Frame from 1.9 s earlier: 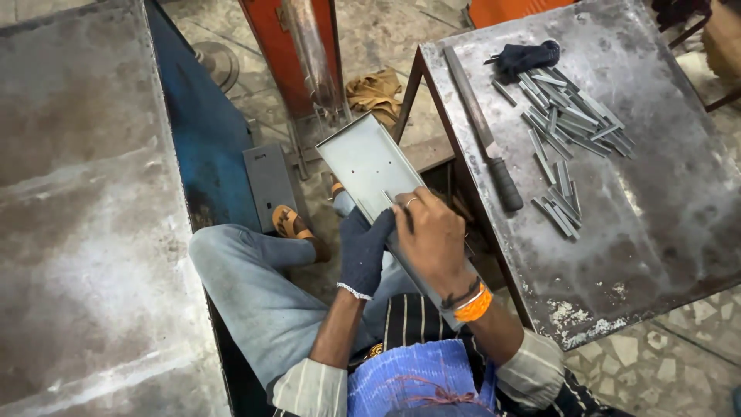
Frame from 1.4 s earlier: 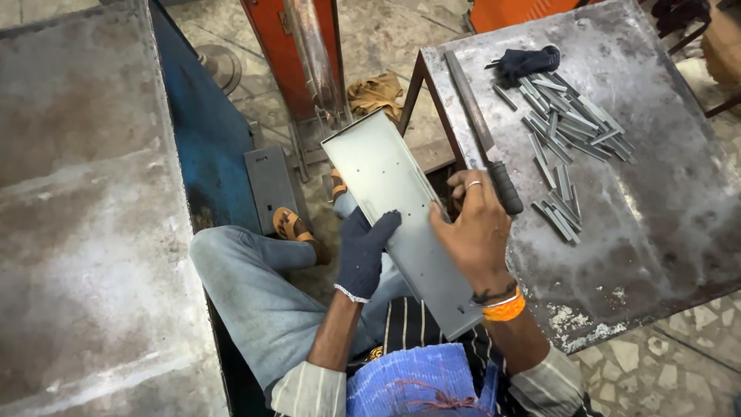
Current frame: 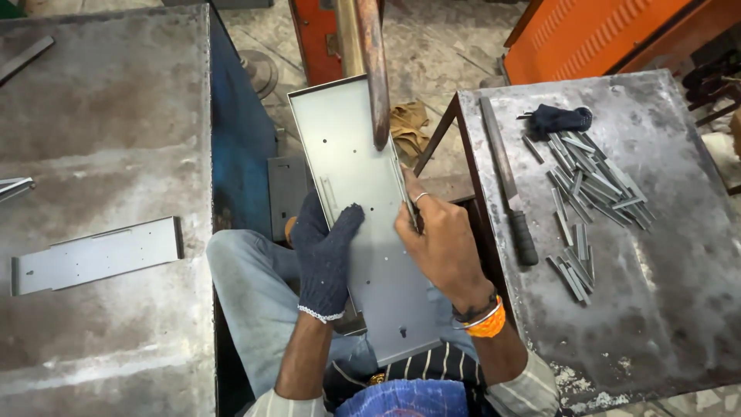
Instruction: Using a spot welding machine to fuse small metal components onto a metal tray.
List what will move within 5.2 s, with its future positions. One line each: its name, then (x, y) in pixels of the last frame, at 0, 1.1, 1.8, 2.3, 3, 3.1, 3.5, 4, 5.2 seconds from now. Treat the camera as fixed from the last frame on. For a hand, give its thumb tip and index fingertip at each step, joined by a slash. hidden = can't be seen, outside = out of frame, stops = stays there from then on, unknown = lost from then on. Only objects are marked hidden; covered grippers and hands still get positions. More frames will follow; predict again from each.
grey sheet metal tray: (366, 220) (367, 225) (355, 178) (353, 173) (356, 192) (363, 181) (300, 246) outside outside
grey sheet metal tray: (97, 256) (97, 256) (97, 256) (97, 256) (97, 256) (97, 256) (97, 256) (97, 256) (190, 256)
left hand: (355, 210)/(343, 188) (352, 204)/(343, 179) (339, 155)/(335, 135) (342, 151)/(335, 124) (340, 166)/(341, 146) (343, 168)/(344, 152) (275, 250)/(270, 227) outside (229, 250)/(173, 224)
right hand: (402, 209)/(406, 162) (391, 207)/(401, 184) (395, 197)/(403, 188) (393, 191)/(397, 184) (393, 214)/(402, 202) (395, 212)/(406, 208) (313, 246)/(336, 235) outside/(230, 405) (265, 323)/(276, 326)

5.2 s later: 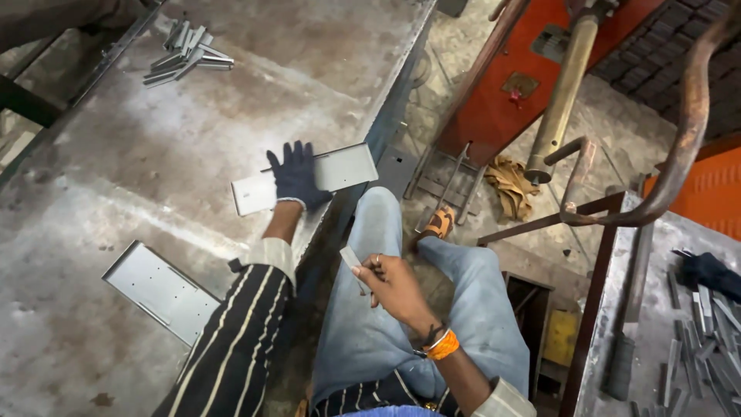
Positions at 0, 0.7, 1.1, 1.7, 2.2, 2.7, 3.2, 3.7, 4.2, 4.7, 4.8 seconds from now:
grey sheet metal tray: (304, 178) (292, 211) (311, 213) (452, 264) (495, 300) (495, 283) (496, 271) (502, 273) (506, 281) (525, 265) (529, 266)
small flat metal spacer plate: (351, 261) (365, 255) (403, 240) (497, 273) (503, 277) (511, 283) (519, 288) (513, 276) (542, 288) (566, 287) (572, 285)
small metal channel strip: hidden hidden hidden hidden hidden hidden (501, 261) (504, 266) (531, 261) (560, 250) (566, 246)
left hand: (336, 191)/(308, 144) (318, 217)/(274, 211) (290, 196)/(298, 189) (454, 239)/(455, 234) (493, 261)/(493, 256) (486, 258)/(484, 248) (490, 267)/(494, 266) (490, 271)/(494, 270) (493, 271)/(492, 265) (521, 258)/(512, 243) (525, 253)/(518, 237)
right hand: (355, 272)/(359, 281) (369, 262)/(371, 271) (405, 243)/(401, 247) (497, 273)/(492, 277) (647, 342)/(653, 356) (627, 323)/(630, 326) (507, 287)/(521, 279) (511, 284)/(512, 270) (535, 281)/(549, 286) (559, 277)/(577, 250) (563, 273)/(581, 247)

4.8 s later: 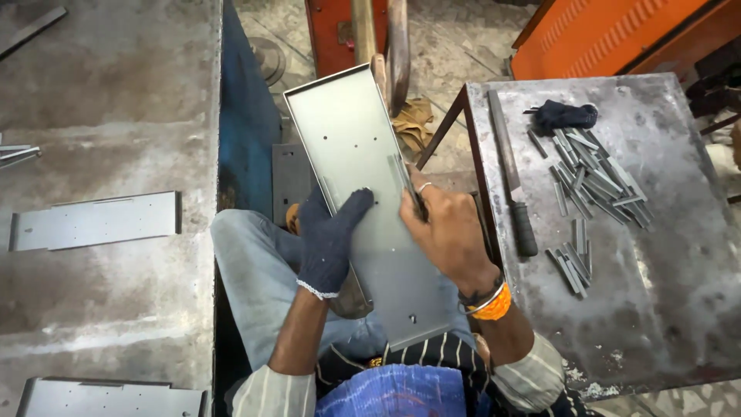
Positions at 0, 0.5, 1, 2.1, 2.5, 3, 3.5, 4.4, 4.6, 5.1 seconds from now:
grey sheet metal tray: (370, 206) (372, 198) (374, 192) (381, 205) (368, 168) (357, 142) (363, 164) (231, 318) (180, 383) outside
small flat metal spacer plate: (417, 203) (414, 186) (413, 172) hidden hidden hidden hidden hidden (209, 355) (220, 336)
small metal channel strip: (396, 173) (396, 158) (400, 152) (403, 148) (404, 146) (400, 144) (400, 154) hidden hidden hidden
left hand: (366, 196)/(361, 184) (365, 183)/(359, 165) (363, 173)/(360, 157) (370, 175)/(361, 158) (360, 141)/(356, 121) (349, 118)/(348, 98) (352, 145)/(351, 125) (210, 308)/(200, 301) (161, 378)/(158, 378) (125, 377)/(82, 394)
right hand: (403, 197)/(410, 166) (401, 180)/(414, 167) (401, 167)/(420, 179) (406, 169)/(421, 174) (406, 171)/(419, 165) (399, 163)/(405, 150) (404, 185)/(418, 188) (244, 291)/(264, 281) (220, 360)/(246, 351) (220, 344)/(246, 338)

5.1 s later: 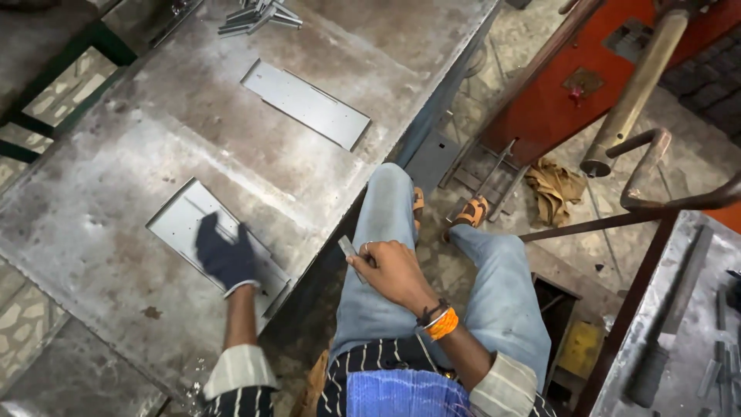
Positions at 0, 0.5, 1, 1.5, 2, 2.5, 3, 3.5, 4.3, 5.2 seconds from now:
grey sheet metal tray: (306, 104) (306, 104) (354, 159) (346, 180) (409, 193) (548, 288) (557, 310) (590, 319) (589, 307) (592, 289)
small flat metal spacer plate: (350, 253) (386, 244) (406, 242) (416, 237) (493, 220) (637, 346) hidden hidden (613, 301) (608, 304)
small metal channel strip: hidden hidden hidden hidden hidden hidden hidden hidden (573, 302) (610, 283)
left hand: (244, 225)/(215, 214) (383, 162)/(362, 140) (377, 175)/(344, 133) (370, 190)/(319, 159) (404, 175)/(403, 166) (543, 255)/(540, 244) (552, 283)/(550, 270) (576, 297)/(568, 289) (576, 297)/(571, 285) (564, 286)/(555, 269)
right hand: (348, 259)/(364, 269) (387, 249)/(398, 264) (406, 244)/(416, 260) (416, 240)/(425, 257) (496, 226)/(489, 240) (619, 335)/(625, 335) (647, 406)/(667, 415) (713, 365)/(706, 369) (616, 309)/(616, 309) (611, 298)/(648, 301)

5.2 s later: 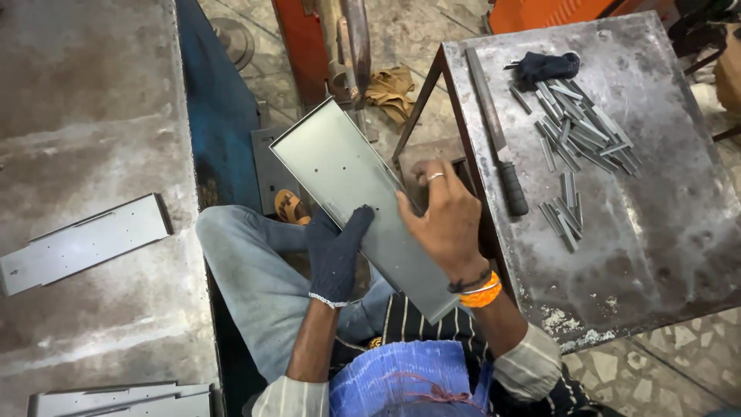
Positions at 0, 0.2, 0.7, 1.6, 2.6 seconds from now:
grey sheet metal tray: (365, 208) (361, 203) (349, 174) (346, 164) (327, 120)
small flat metal spacer plate: (405, 197) (404, 199) (394, 167) (383, 138) hidden
small metal channel strip: (391, 182) (388, 173) (376, 138) (369, 115) (367, 111)
left hand: (366, 213)/(357, 201) (358, 207)/(352, 195) (349, 178)/(336, 157) (334, 146)/(328, 127) (318, 96)/(316, 82)
right hand: (401, 192)/(423, 172) (393, 191)/(404, 178) (381, 160)/(388, 138) (369, 129)/(385, 143) (373, 138)/(387, 138)

